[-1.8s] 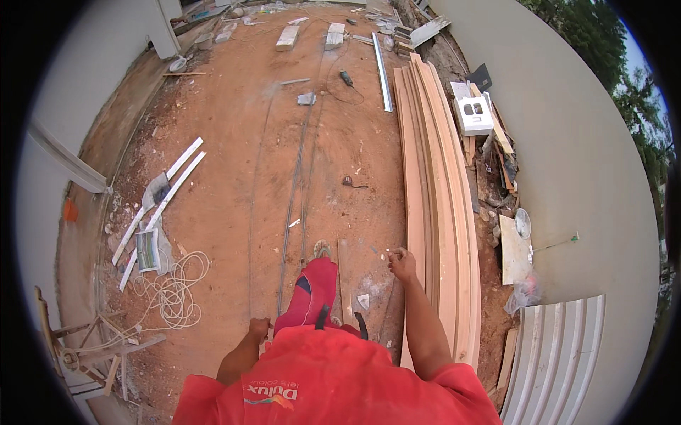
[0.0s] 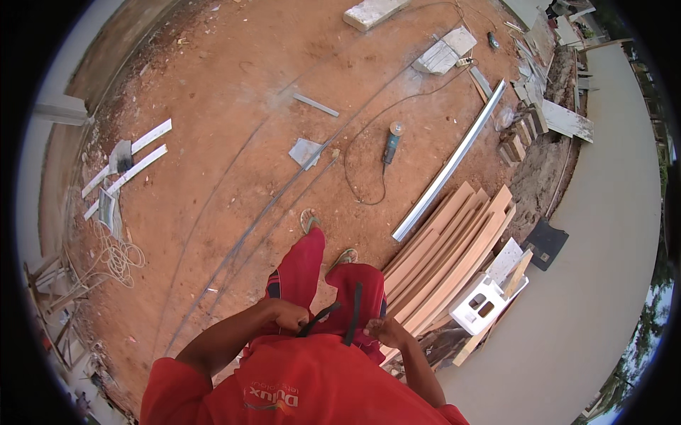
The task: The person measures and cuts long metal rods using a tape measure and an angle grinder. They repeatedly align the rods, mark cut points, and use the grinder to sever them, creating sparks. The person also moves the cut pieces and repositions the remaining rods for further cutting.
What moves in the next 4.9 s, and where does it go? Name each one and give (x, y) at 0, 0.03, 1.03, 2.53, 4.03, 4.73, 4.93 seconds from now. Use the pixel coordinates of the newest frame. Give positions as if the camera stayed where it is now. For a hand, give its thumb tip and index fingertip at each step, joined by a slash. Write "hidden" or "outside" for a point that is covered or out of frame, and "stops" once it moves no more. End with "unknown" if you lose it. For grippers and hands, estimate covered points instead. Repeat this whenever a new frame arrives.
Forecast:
teal angle grinder: (392, 145) (392, 145) (398, 140) (365, 150) (348, 138) stops
long thin metal rods: (270, 204) (270, 204) (270, 204) (270, 204) (306, 163) stops
left hand: (300, 335)/(294, 334) (297, 338)/(291, 336) (362, 175)/(361, 174) (364, 170)/(365, 168) (301, 172)/(297, 173) stops
right hand: (363, 328)/(368, 332) (362, 337)/(367, 341) (388, 144)/(399, 145) (384, 147)/(367, 141) (351, 146)/(357, 133) stops

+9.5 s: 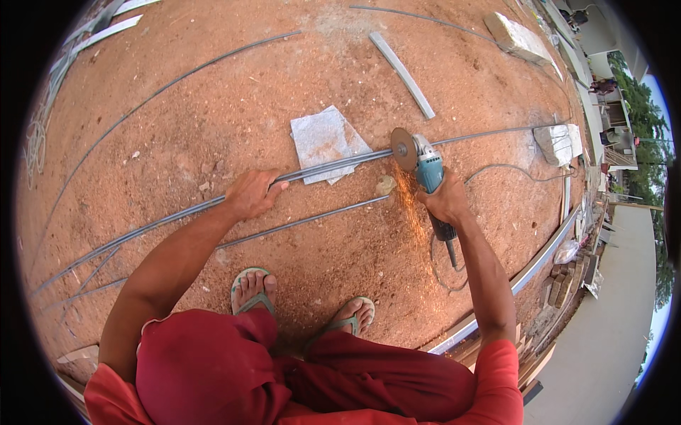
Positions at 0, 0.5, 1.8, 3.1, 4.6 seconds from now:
teal angle grinder: (430, 173) (421, 165) (476, 251) (470, 241) (479, 266)
long thin metal rods: (304, 173) (315, 166) (337, 158) (356, 162) (423, 217)
left hand: (286, 183)/(274, 185) (280, 184)/(271, 182) (270, 176)/(264, 175) (309, 177)/(279, 191) (319, 244)/(290, 251)
right hand: (422, 196)/(441, 178) (416, 190)/(436, 171) (470, 245)/(465, 244) (461, 239)/(462, 249) (483, 180)/(472, 182)

